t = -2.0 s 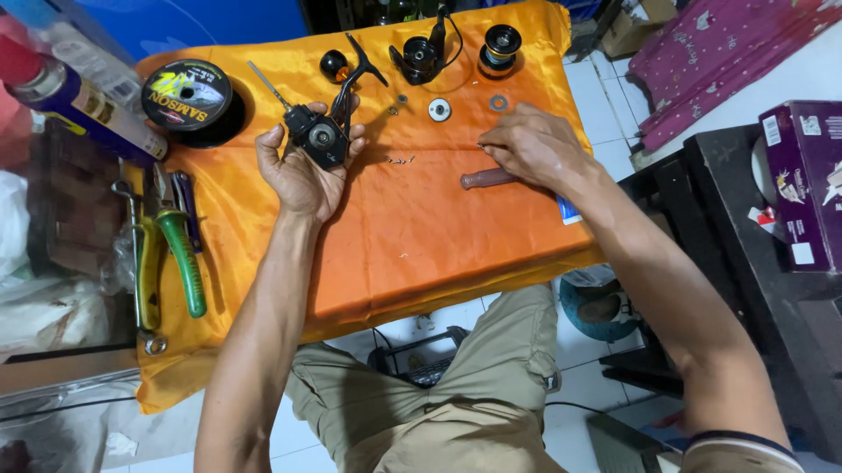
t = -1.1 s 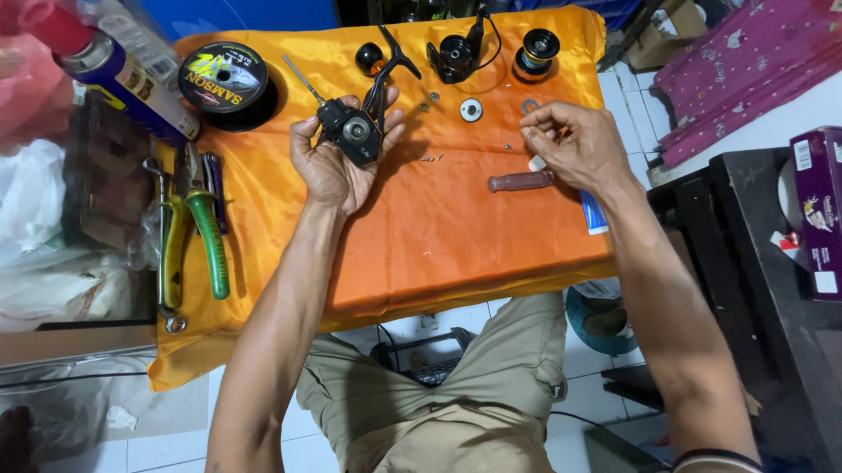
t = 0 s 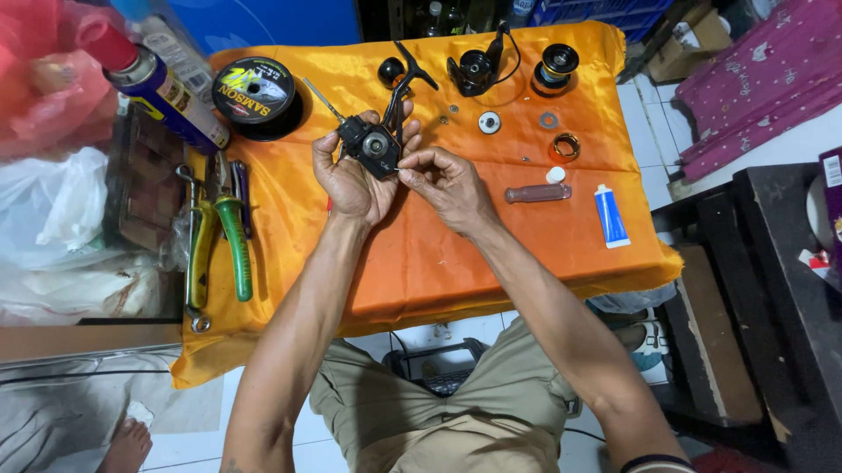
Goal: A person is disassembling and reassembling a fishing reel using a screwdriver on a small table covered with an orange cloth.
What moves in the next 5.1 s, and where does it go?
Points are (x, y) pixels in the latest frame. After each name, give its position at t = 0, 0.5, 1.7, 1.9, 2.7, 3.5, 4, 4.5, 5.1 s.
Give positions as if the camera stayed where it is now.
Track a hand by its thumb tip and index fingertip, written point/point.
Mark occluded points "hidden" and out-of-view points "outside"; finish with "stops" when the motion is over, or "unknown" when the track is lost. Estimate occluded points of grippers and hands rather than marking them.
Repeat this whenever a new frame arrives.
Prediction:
black fishing reel body: (374, 145) (379, 145) (379, 144) (362, 141) (236, 126) (369, 141) stops
screwdriver shaft with red collar: (329, 205) (329, 205) (329, 205) (327, 205) (322, 206) (436, 121) (441, 127) (440, 132) (439, 134)
left hand: (335, 133)/(377, 118) (340, 136)/(381, 121) (340, 135)/(384, 119) (325, 132)/(367, 113) (179, 123)/(245, 70) (333, 125)/(377, 122) stops
right hand: (403, 173)/(403, 163) (404, 174)/(406, 165) (411, 175)/(404, 167) (410, 178)/(404, 166) (331, 216)/(340, 219) (447, 117)/(519, 54) (456, 127)/(538, 79) (456, 129)/(532, 80) (453, 133)/(526, 84)

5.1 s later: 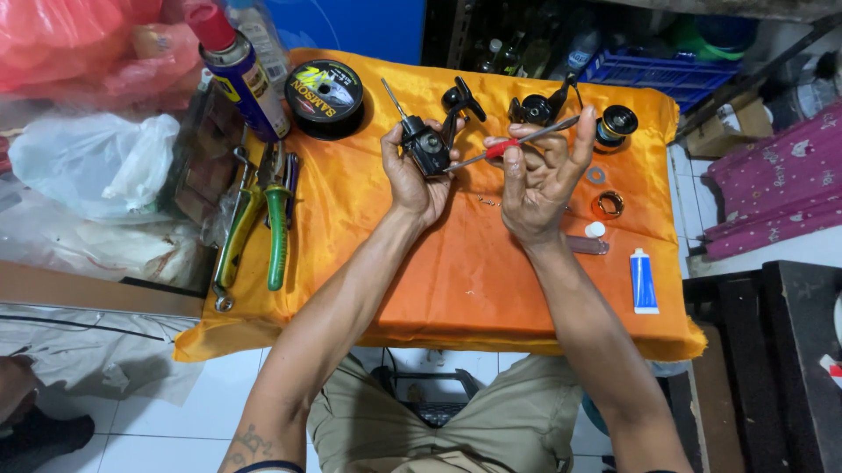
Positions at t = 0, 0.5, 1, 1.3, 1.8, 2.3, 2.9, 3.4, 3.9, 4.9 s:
screwdriver shaft with red collar: (501, 148) (490, 158) (487, 164) (486, 165) (486, 156) (489, 156) (501, 170) (495, 179) (499, 184) (511, 187)
left hand: (398, 125)/(438, 126) (405, 126)/(441, 128) (403, 124)/(441, 127) (404, 126)/(441, 127) (401, 124)/(440, 125) (399, 127)/(435, 126) (404, 124)/(438, 123) (413, 128)/(443, 126) stops
right hand: (514, 150)/(596, 118) (492, 163)/(570, 131) (490, 162)/(560, 122) (486, 161)/(542, 111) (499, 155)/(533, 113) (502, 155)/(562, 109) (514, 178)/(518, 169) (520, 179)/(534, 187) (529, 187)/(539, 191) (517, 193)/(536, 198)

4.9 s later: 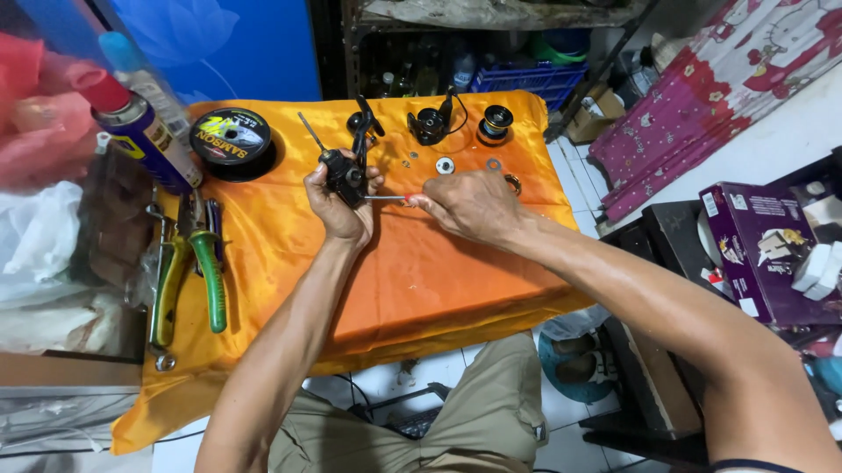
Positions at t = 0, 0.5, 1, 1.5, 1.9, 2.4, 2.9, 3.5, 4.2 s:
screwdriver shaft with red collar: (412, 198) (447, 190) (471, 227) (363, 199) (362, 183) (385, 145) (393, 150) (397, 148) (368, 190)
translucent brown screwdriver handle: hidden hidden (493, 230) (384, 217) (352, 206) hidden hidden hidden hidden
left hand: (318, 164)/(351, 153) (312, 162)/(345, 150) (313, 162)/(347, 152) (327, 165)/(359, 163) (321, 162)/(356, 163) (328, 149)/(361, 171) (329, 159)/(360, 173) (326, 160)/(360, 163) (323, 161)/(356, 162)
right hand: (421, 203)/(439, 204) (447, 202)/(447, 191) (477, 241)/(482, 229) (355, 217)/(352, 190) (372, 181)/(358, 177) (380, 146)/(356, 136) (398, 153)/(376, 143) (402, 149)/(383, 136) (369, 186)/(355, 173)

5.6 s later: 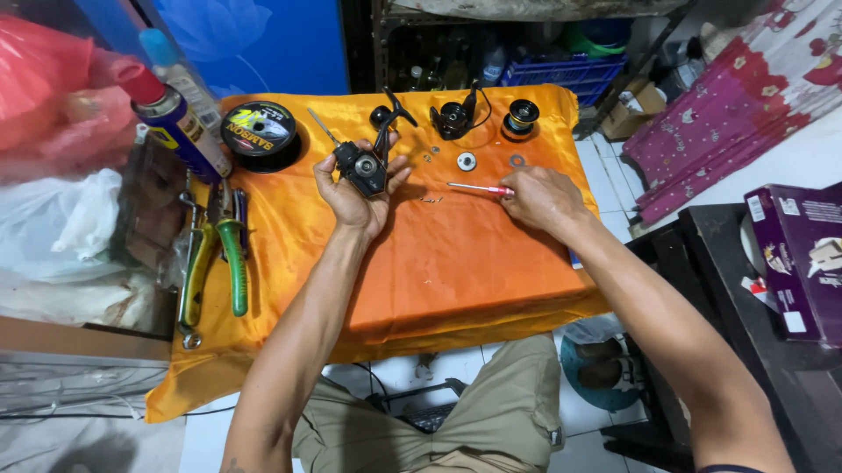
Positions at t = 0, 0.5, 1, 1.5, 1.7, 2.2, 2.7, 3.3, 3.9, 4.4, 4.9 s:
black fishing reel body: (363, 168) (366, 170) (369, 169) (371, 167) (365, 169) (359, 170) (365, 170) (377, 173) (375, 178) stops
screwdriver shaft with red collar: (499, 191) (486, 193) (488, 182) (420, 167) (400, 158) (389, 176) (395, 169) (405, 166) (427, 179) (454, 175) (487, 148)
translucent brown screwdriver handle: hidden hidden hidden (432, 181) (410, 175) (399, 188) (408, 181) (432, 182) (455, 179) (480, 178) (515, 156)
small silver screw: hidden hidden hidden hidden hidden hidden hidden hidden (376, 184) (401, 174) (433, 139)
left hand: (330, 157)/(369, 147) (331, 158)/(372, 146) (338, 157)/(374, 144) (338, 149)/(377, 136) (337, 156)/(371, 141) (338, 161)/(368, 147) (343, 159)/(375, 153) (351, 149)/(389, 147) (356, 149)/(395, 150) (348, 150)/(389, 151) (352, 156)/(412, 143)
right hand: (503, 198)/(515, 202) (496, 199)/(510, 197) (498, 195)/(508, 186) (393, 183)/(394, 167) (374, 171)/(378, 160) (368, 175)/(367, 166) (373, 192)/(377, 179) (405, 199)/(414, 161) (444, 188)/(439, 170) (473, 185)/(467, 173) (506, 162)/(499, 147)

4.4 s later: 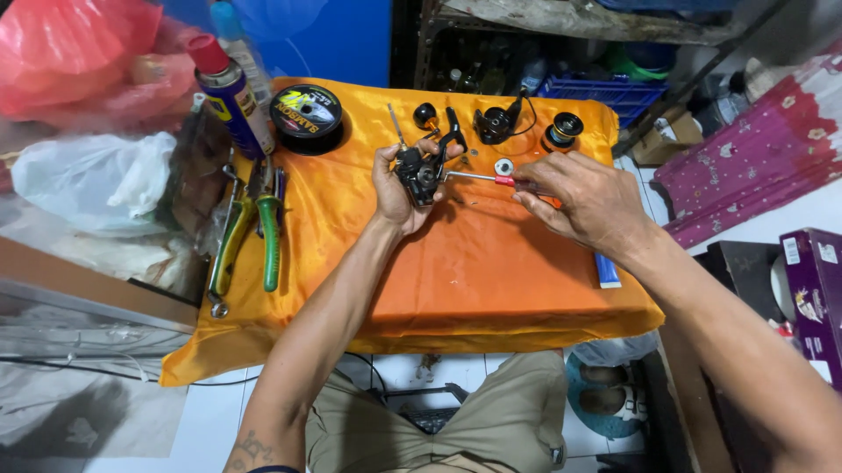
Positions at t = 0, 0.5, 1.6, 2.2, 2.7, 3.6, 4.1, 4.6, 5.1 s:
black fishing reel body: (418, 175) (420, 179) (424, 168) (428, 174) (434, 178) (434, 185) (420, 188) stops
screwdriver shaft with red collar: (503, 180) (539, 157) (521, 184) (516, 192) (501, 184) (512, 155) (500, 173) (509, 187) (508, 202)
translucent brown screwdriver handle: (529, 187) (567, 168) (549, 197) (546, 204) (523, 199) (523, 179) (502, 198) (504, 212) (505, 226)
small silver screw: (446, 173) (485, 142) (457, 167) (457, 177) hidden hidden hidden hidden hidden
left hand: (396, 145)/(436, 150) (399, 151)/(458, 144) (454, 172)/(450, 132) (457, 179)/(457, 138) (463, 193)/(471, 148) (430, 183)/(475, 142) (368, 134)/(462, 134) (364, 138)/(459, 137) (359, 139)/(452, 133)
right hand: (521, 192)/(516, 179) (557, 173)/(551, 157) (537, 201)/(533, 184) (533, 207)/(530, 191) (500, 209)/(503, 191) (476, 185)/(479, 176) (463, 201)/(465, 192) (471, 215)/(474, 208) (468, 230)/(466, 206)

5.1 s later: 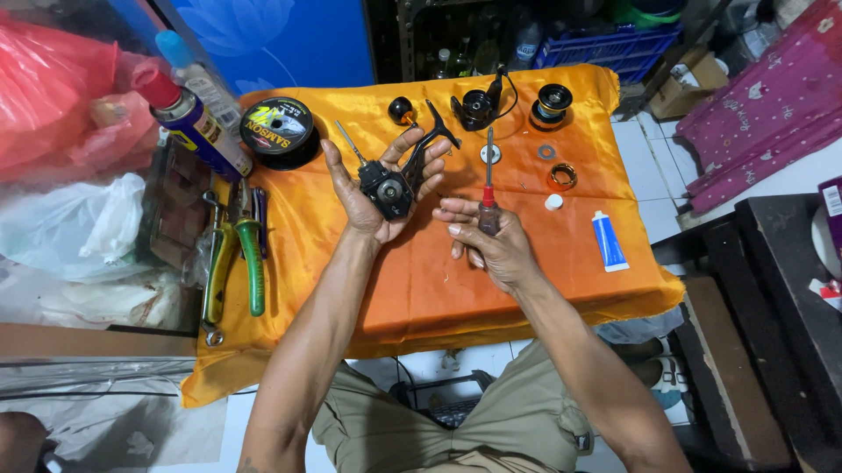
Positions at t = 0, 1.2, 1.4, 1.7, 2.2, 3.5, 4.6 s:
screwdriver shaft with red collar: (488, 194) (525, 148) (507, 172) (505, 177) (509, 149) (404, 175) (458, 183)
translucent brown screwdriver handle: (488, 219) (550, 162) (529, 181) (524, 183) (527, 172) (426, 193) (498, 190)
left hand: (321, 150)/(419, 128) (318, 150)/(390, 121) (319, 151)/(395, 122) (314, 154)/(408, 125) (310, 152)/(407, 120) (313, 158)/(406, 128) (304, 159)/(394, 124)
right hand: (449, 229)/(446, 203) (530, 184)/(532, 170) (528, 192)/(525, 187) (523, 196)/(525, 184) (498, 179)/(497, 172) (411, 194)/(412, 184) (476, 197)/(474, 176)

